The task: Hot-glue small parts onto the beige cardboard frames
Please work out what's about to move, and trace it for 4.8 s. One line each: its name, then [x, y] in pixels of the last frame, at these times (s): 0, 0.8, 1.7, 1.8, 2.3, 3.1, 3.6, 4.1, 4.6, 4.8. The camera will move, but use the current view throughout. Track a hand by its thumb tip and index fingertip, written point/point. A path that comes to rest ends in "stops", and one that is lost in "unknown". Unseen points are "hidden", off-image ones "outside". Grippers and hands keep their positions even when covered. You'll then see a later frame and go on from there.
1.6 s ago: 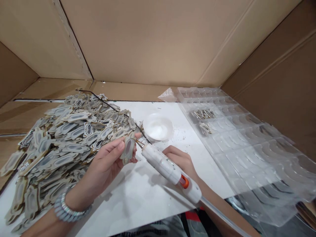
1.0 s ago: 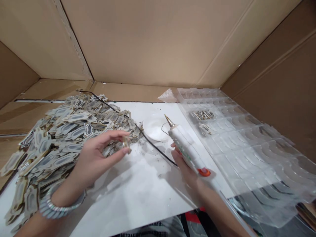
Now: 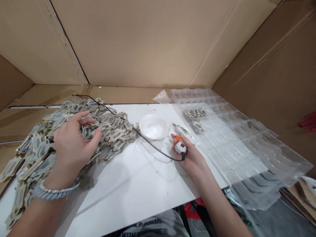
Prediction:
beige cardboard frame: hidden hidden hidden hidden hidden [143, 183] [137, 177] stops
left hand: [99, 126]/[89, 112] [107, 129]/[99, 115] [111, 132]/[104, 118] [112, 132]/[104, 118] [110, 133]/[103, 118] [122, 145]/[125, 144] stops
right hand: [177, 133]/[178, 135] [201, 125]/[199, 120] [195, 127]/[193, 120] [195, 126]/[193, 120] [199, 127]/[194, 119] [141, 186]/[142, 182] [148, 178]/[144, 168] [202, 123]/[199, 123] [196, 125]/[199, 123] [195, 125]/[197, 121]

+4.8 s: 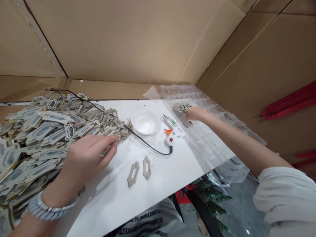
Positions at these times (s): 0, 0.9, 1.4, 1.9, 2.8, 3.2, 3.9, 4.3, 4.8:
beige cardboard frame: [133, 174] [133, 174] [133, 174] [133, 175] hidden hidden [124, 183] stops
greyish cardboard frame: hidden hidden [185, 135] [153, 167] stops
beige cardboard frame: hidden hidden [185, 135] [155, 167] [158, 162] [159, 164] [161, 168] stops
grey-beige cardboard frame: hidden hidden [186, 134] [157, 165] [160, 159] [164, 162] [173, 168] [172, 165] [167, 164]
left hand: [113, 143]/[118, 143] [114, 144]/[119, 144] [123, 151]/[126, 149] [136, 181]/[142, 169] [141, 174]/[142, 172] [139, 170]/[141, 169] [134, 162]/[136, 161] [130, 159]/[132, 158] [114, 198]/[127, 173]
right hand: [184, 119]/[185, 116] [183, 119]/[184, 117] [182, 135]/[180, 138] [152, 169]/[156, 168] [160, 158]/[156, 155] [160, 161]/[156, 157] [172, 169]/[169, 163] [176, 165]/[172, 160] [169, 171]/[165, 163]

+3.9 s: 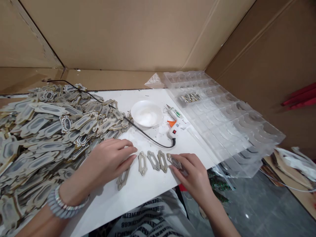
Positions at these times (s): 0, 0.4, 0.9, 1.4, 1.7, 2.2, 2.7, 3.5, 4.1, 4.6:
beige cardboard frame: [123, 176] [124, 176] [123, 175] [124, 174] [129, 167] stops
greyish cardboard frame: [153, 161] [153, 161] [153, 161] [152, 162] [148, 162] [143, 162] stops
beige cardboard frame: [162, 161] [162, 161] [162, 161] [159, 159] [155, 159] [150, 162] stops
grey-beige cardboard frame: [174, 161] [173, 158] [169, 157] [165, 154] [162, 153] [161, 155] [162, 157] [164, 157] stops
left hand: [133, 155]/[136, 153] [129, 152]/[131, 151] [116, 189]/[127, 165] [116, 188]/[120, 177] [126, 186]/[133, 181] [132, 191]/[137, 182] [91, 191]/[92, 179] [114, 181]/[115, 166] [117, 191]/[121, 176] unknown
right hand: [173, 162]/[170, 156] [178, 158]/[174, 153] [170, 165]/[166, 156] [161, 165]/[158, 153] [156, 166]/[153, 154] [162, 166]/[157, 157] [166, 170]/[159, 163] [167, 168]/[160, 164] [166, 171]/[159, 163] [167, 170]/[159, 167]

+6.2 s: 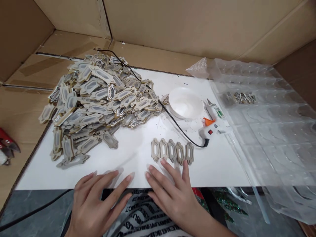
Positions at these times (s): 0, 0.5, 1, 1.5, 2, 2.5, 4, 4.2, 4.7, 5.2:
beige cardboard frame: [156, 149] [156, 149] [156, 149] [156, 149] [156, 149] [156, 149] [156, 143] [156, 143] [155, 145] [155, 147]
left hand: [123, 184]/[128, 176] [120, 184]/[130, 181] [119, 185]/[129, 182] [113, 196]/[131, 188] [117, 191]/[131, 183] [149, 190]/[159, 180] [150, 155]/[158, 151] [150, 153]/[157, 151] [152, 155]/[157, 151] [109, 164]/[113, 152]
right hand: [149, 187]/[146, 175] [147, 185]/[142, 178] [154, 187]/[151, 189] [172, 152]/[167, 153] [170, 150]/[165, 149] [169, 182]/[162, 176] [179, 152]/[176, 150] [177, 152]/[174, 150] [177, 153]/[172, 148] [184, 156]/[173, 151]

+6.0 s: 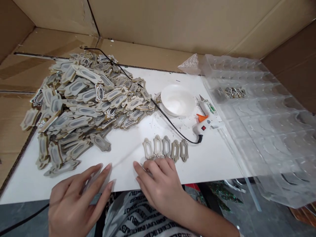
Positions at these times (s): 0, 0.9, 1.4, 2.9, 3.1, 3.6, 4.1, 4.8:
beige cardboard frame: [175, 151] [175, 151] [175, 151] [181, 146] [180, 146] [180, 145] stops
grey-beige cardboard frame: [184, 150] [184, 150] [184, 150] [191, 147] [191, 147] [189, 146] stops
left hand: [105, 181]/[110, 167] [97, 197]/[109, 194] [109, 192]/[115, 192] [174, 156]/[181, 150] [175, 153]/[179, 148] [176, 152]/[178, 152] [180, 150]/[181, 149] [175, 150]/[178, 148]
right hand: [139, 175]/[134, 163] [155, 188]/[148, 183] [154, 189]/[150, 187] [191, 153]/[185, 152] [191, 153]/[185, 151] [191, 155]/[183, 152] [185, 159]/[178, 154] [187, 160]/[178, 155]

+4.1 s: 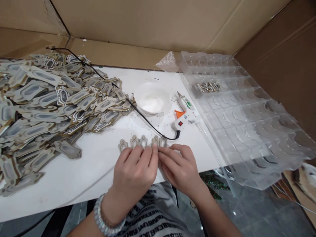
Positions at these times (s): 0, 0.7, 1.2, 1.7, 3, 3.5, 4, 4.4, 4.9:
white hot glue gun with orange trigger: [185, 113] [185, 113] [185, 113] [185, 113] [185, 113] [185, 113] [183, 111] [184, 109] [215, 99]
beige cardboard frame: [123, 146] [123, 146] [123, 146] [124, 150] [138, 149] [144, 143] [121, 117] [121, 124] [121, 132]
beige cardboard frame: [155, 143] [155, 142] [155, 148] [152, 154] stops
grey-beige cardboard frame: [162, 144] [162, 144] [163, 146] [163, 150] hidden [162, 152] stops
left hand: [154, 150]/[156, 149] [151, 150]/[155, 147] [154, 157]/[156, 153] [121, 162]/[122, 153] [148, 161]/[135, 127] [143, 141]/[140, 138] [119, 113]/[115, 110] [117, 120]/[114, 118] [121, 125]/[118, 126]
right hand: [161, 158]/[154, 154] [163, 159]/[154, 154] [170, 155]/[163, 152] [169, 161]/[161, 158] [144, 156]/[147, 141] [174, 125]/[184, 112] [172, 120]/[184, 117] [180, 118]/[193, 115] [184, 116]/[194, 113]

